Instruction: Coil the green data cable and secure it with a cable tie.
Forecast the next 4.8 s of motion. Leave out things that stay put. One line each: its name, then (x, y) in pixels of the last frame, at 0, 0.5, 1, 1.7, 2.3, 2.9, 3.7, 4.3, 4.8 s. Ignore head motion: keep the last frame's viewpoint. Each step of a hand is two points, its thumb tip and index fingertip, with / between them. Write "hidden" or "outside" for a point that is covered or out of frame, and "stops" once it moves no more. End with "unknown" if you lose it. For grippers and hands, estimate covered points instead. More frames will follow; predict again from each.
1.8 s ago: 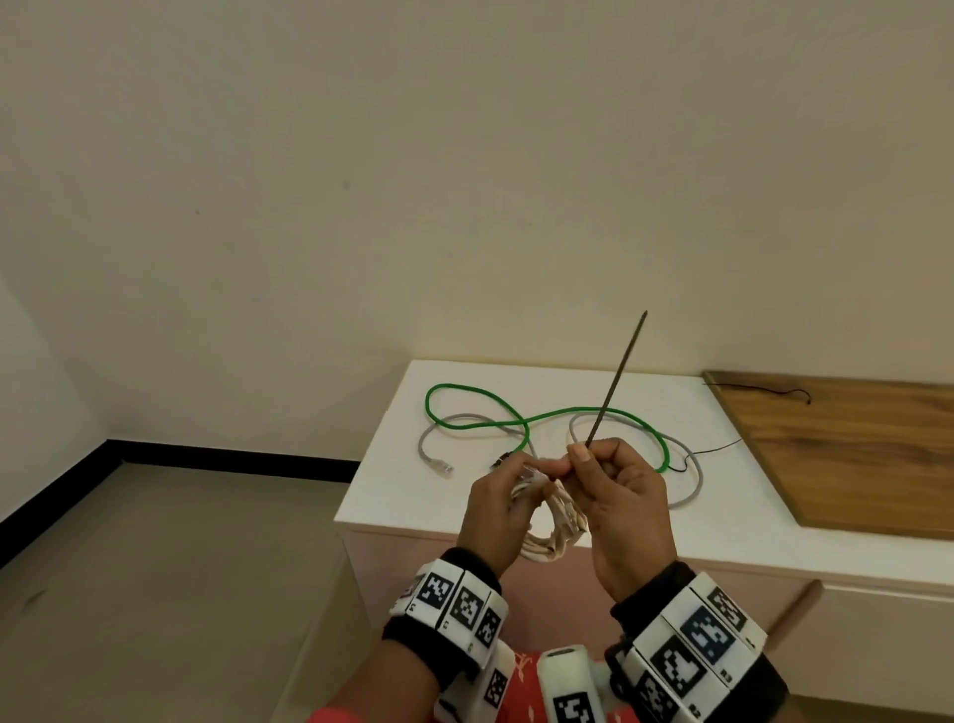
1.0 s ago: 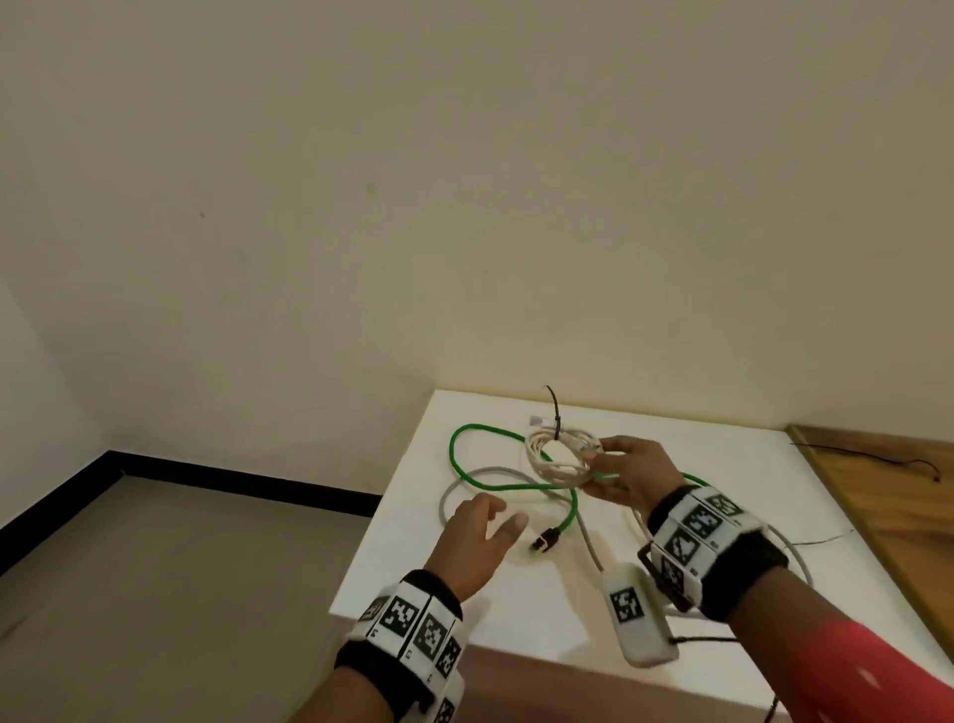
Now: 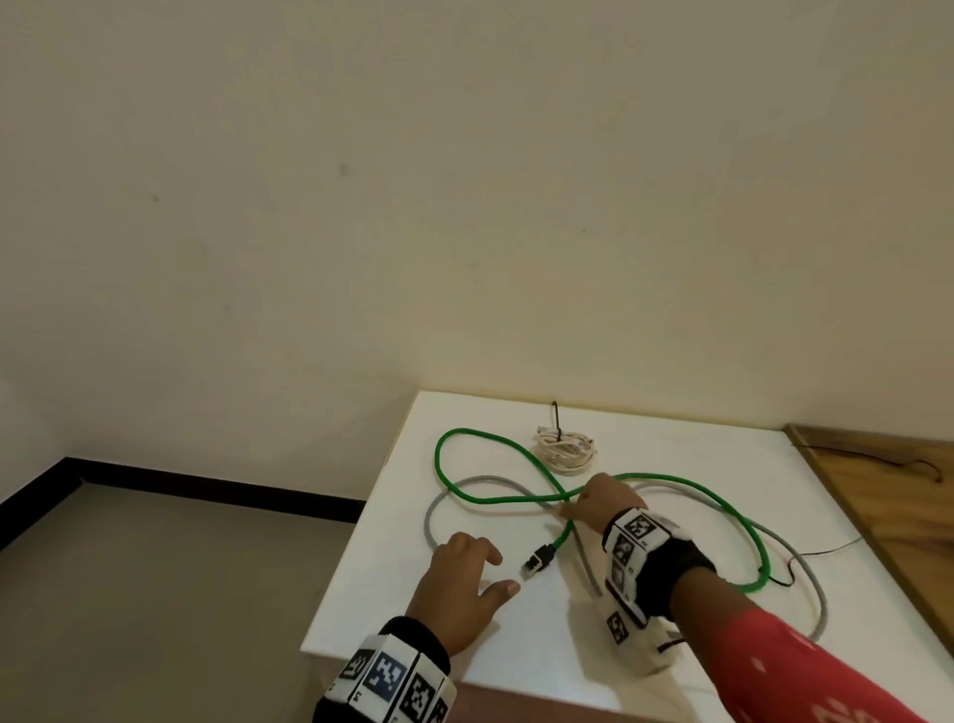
green data cable: (569, 495) (597, 532) outside hidden hidden hidden hidden outside outside
left hand: (516, 568)/(502, 545) (518, 553)/(478, 471) (408, 520)/(413, 546) (674, 713)/(682, 683) outside outside (603, 623)/(614, 625) (634, 671)/(649, 621) (562, 682)/(567, 677)
right hand: (551, 506)/(579, 514) (568, 517)/(584, 520) (763, 580)/(764, 608) (860, 707)/outside outside/(871, 644) (770, 689)/(777, 709) outside (702, 565)/(697, 584) (645, 621)/(652, 654)

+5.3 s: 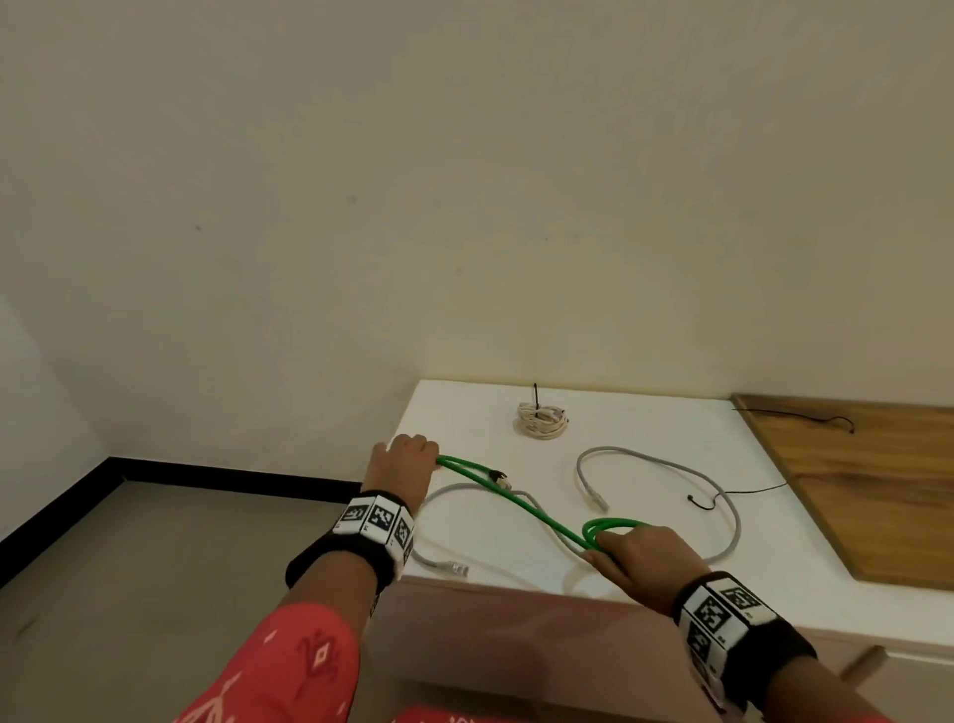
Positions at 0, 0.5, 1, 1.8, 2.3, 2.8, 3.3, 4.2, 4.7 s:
green data cable: (563, 529) (527, 505) (630, 530) (623, 537) (563, 587) (598, 590) (627, 547) (611, 697) (573, 658)
left hand: (428, 457)/(430, 454) (379, 417)/(371, 415) (458, 529)/(452, 526) (527, 633)/(522, 631) (517, 570)/(502, 573) (491, 541)/(506, 550) (577, 642)/(569, 613) (600, 679)/(580, 645) (577, 615)/(558, 555)
right hand: (578, 547)/(599, 549) (543, 531)/(592, 569) (658, 492)/(644, 507) (602, 505)/(603, 546) (530, 610)/(573, 633) (616, 532)/(620, 597) (659, 487)/(656, 531) (558, 597)/(546, 651) (554, 565)/(548, 635)

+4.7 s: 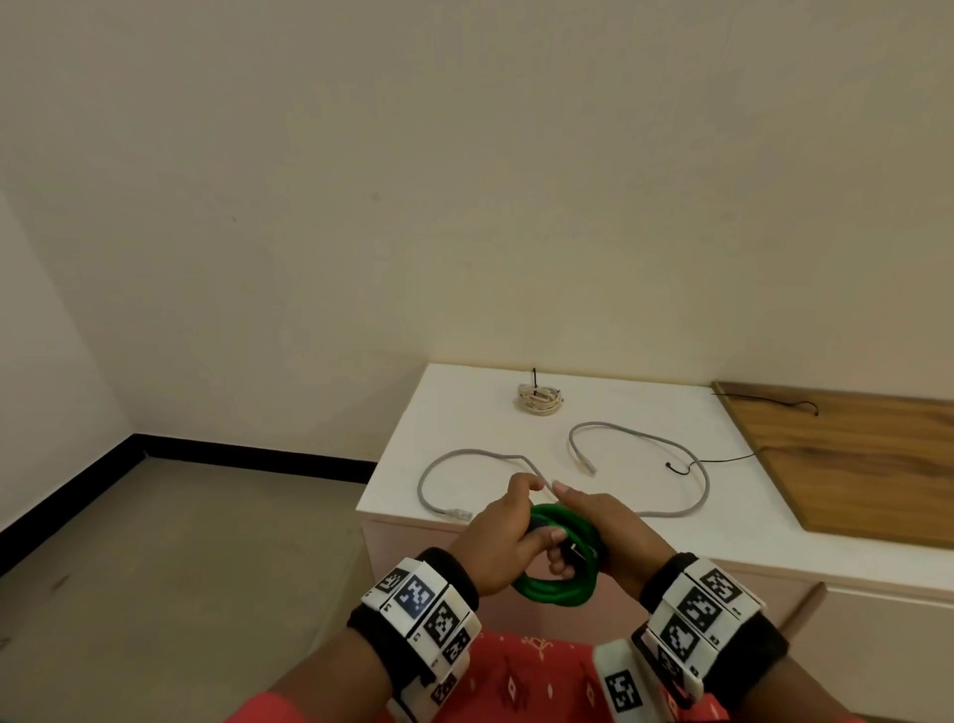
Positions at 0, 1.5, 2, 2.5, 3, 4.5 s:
green data cable: (559, 555) (561, 489) (551, 489) (545, 491) (557, 502) (565, 508)
black cable tie: (708, 461) (685, 467) (670, 463) (563, 488) hidden (579, 579)
left hand: (563, 523)/(549, 483) (553, 477)/(563, 464) (543, 476)/(536, 464) (540, 476)/(529, 468) (561, 491)/(548, 483) (563, 508)/(557, 491)
right hand: (545, 486)/(539, 536) (688, 470)/(680, 462) (664, 464)/(660, 469) (568, 491)/(560, 493) (557, 493)/(560, 508) (562, 528)/(558, 515)

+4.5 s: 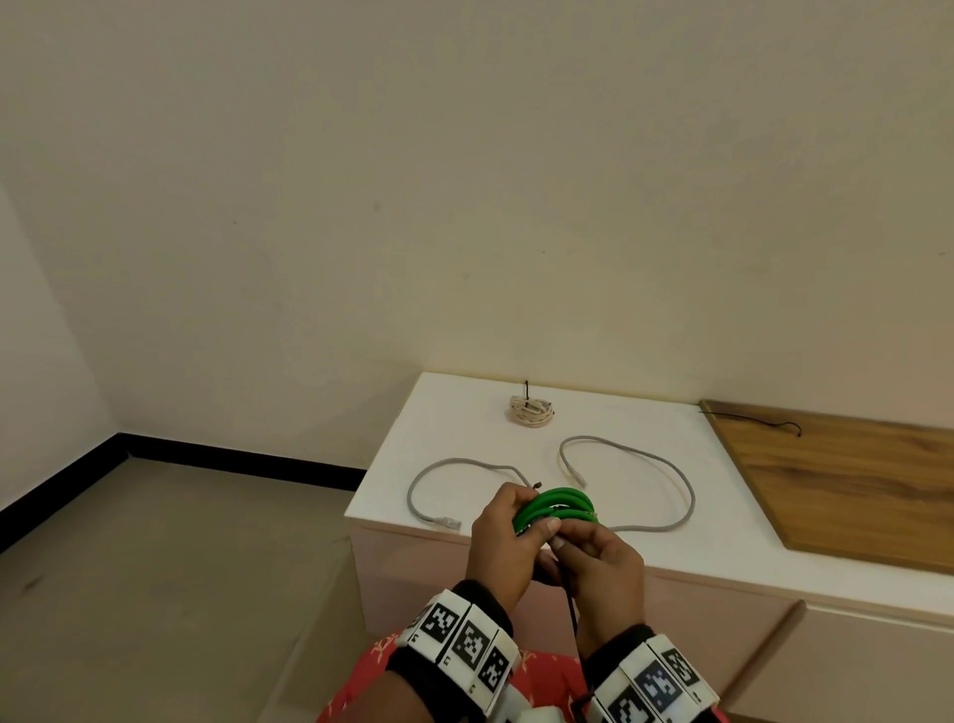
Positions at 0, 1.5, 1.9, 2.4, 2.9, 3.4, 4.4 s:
green data cable: (555, 519) (549, 532) (550, 532) (552, 536) (553, 540) (571, 562) (577, 581)
black cable tie: (566, 589) (575, 545) (575, 549) (576, 552) (576, 555) (573, 516) (573, 493)
left hand: (552, 518)/(548, 501) (553, 518)/(547, 488) (555, 518)/(550, 488) (557, 520)/(552, 490) (559, 526)/(555, 495) (579, 545)/(575, 509) (579, 571)/(585, 534)
right hand: (551, 538)/(547, 525) (569, 519)/(576, 531) (565, 515)/(572, 529) (567, 517)/(574, 532) (568, 518)/(575, 532) (570, 512)/(581, 523) (602, 462)/(585, 469)

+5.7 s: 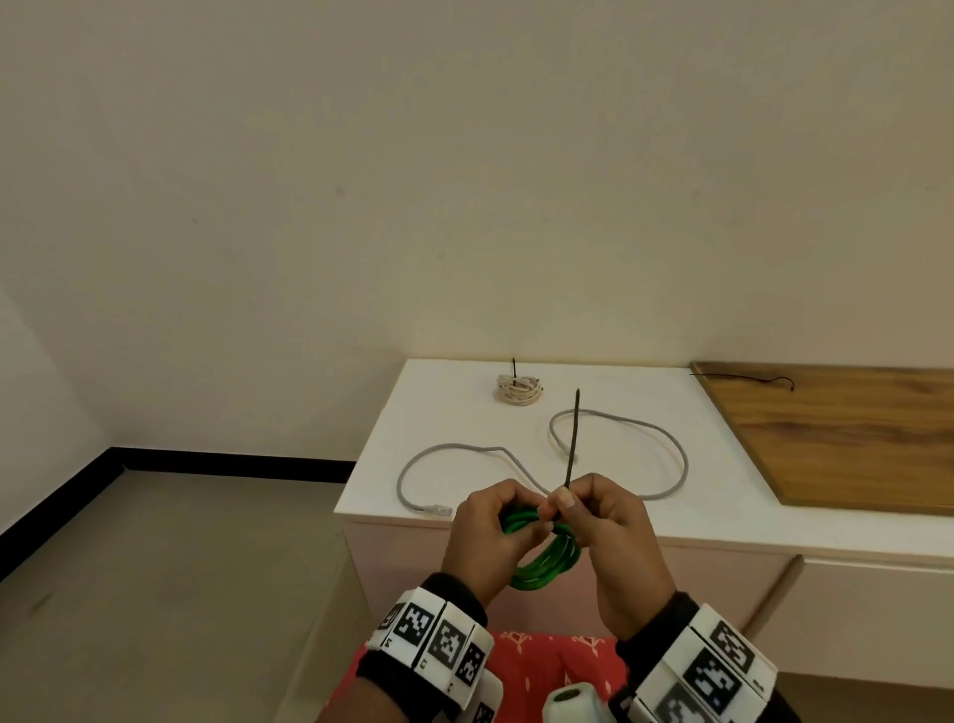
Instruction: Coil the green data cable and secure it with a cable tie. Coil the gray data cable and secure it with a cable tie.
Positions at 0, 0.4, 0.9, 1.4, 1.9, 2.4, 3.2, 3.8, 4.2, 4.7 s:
green data cable: (543, 549) (523, 500) (482, 438) (470, 417) stops
black cable tie: (572, 447) (488, 407) (441, 389) (422, 400) stops
gray data cable: (537, 480) (537, 480) (537, 480) (537, 480) (537, 480) (526, 456) (545, 460) (597, 456) (649, 446) (689, 470)
left hand: (550, 522)/(550, 514) (520, 479)/(514, 461) (463, 419)/(461, 412) (450, 414)/(452, 408) (425, 475)/(403, 457) (410, 506)/(444, 501) (466, 499)/(467, 497) (535, 474)/(554, 484) (580, 506)/(594, 522) (605, 520)/(591, 504)
right hand: (555, 492)/(550, 509) (549, 473)/(543, 456) (512, 446)/(501, 427) (494, 417)/(488, 398) (518, 455)/(501, 447) (517, 519)/(501, 516) (514, 487)/(490, 479) (641, 407)/(619, 413) (694, 393)/(662, 386) (617, 421)/(598, 441)

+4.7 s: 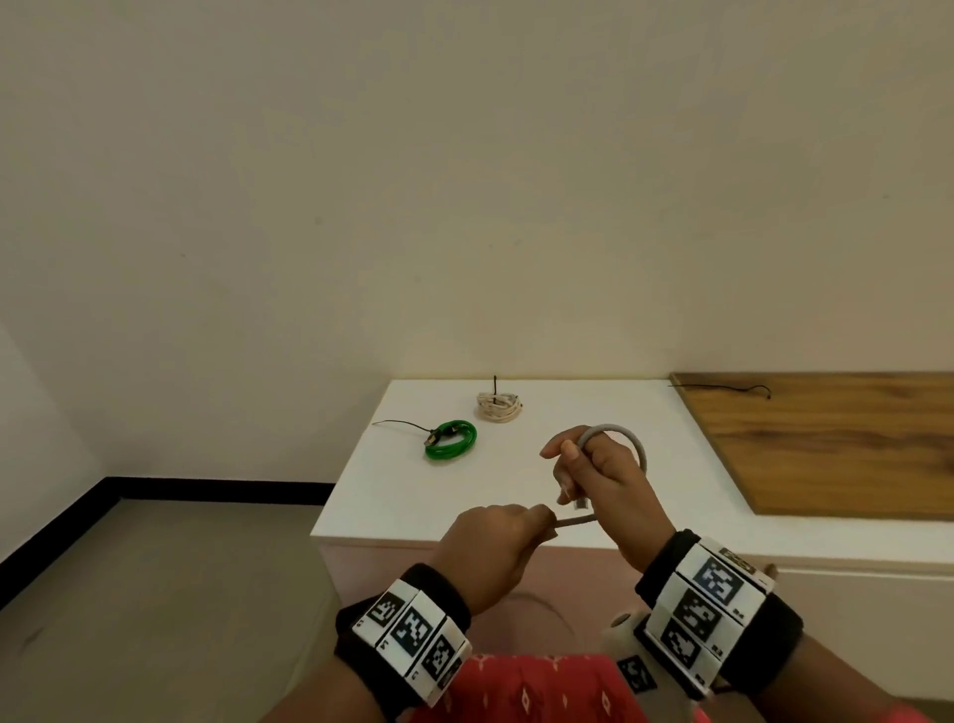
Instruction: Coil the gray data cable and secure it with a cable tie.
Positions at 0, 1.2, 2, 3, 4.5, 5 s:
gray data cable: (596, 484) (587, 537) (558, 575) (566, 579) (549, 547) (562, 563)
left hand: (553, 536)/(548, 521) (563, 581)/(535, 582) (561, 582)/(525, 566) (538, 531)/(521, 530) (587, 571)/(545, 539) (495, 489)/(488, 508)
right hand: (565, 437)/(545, 458) (572, 499)/(557, 505) (541, 562)/(528, 585) (538, 519)/(555, 567) (528, 522)/(539, 573) (558, 490)/(600, 529)

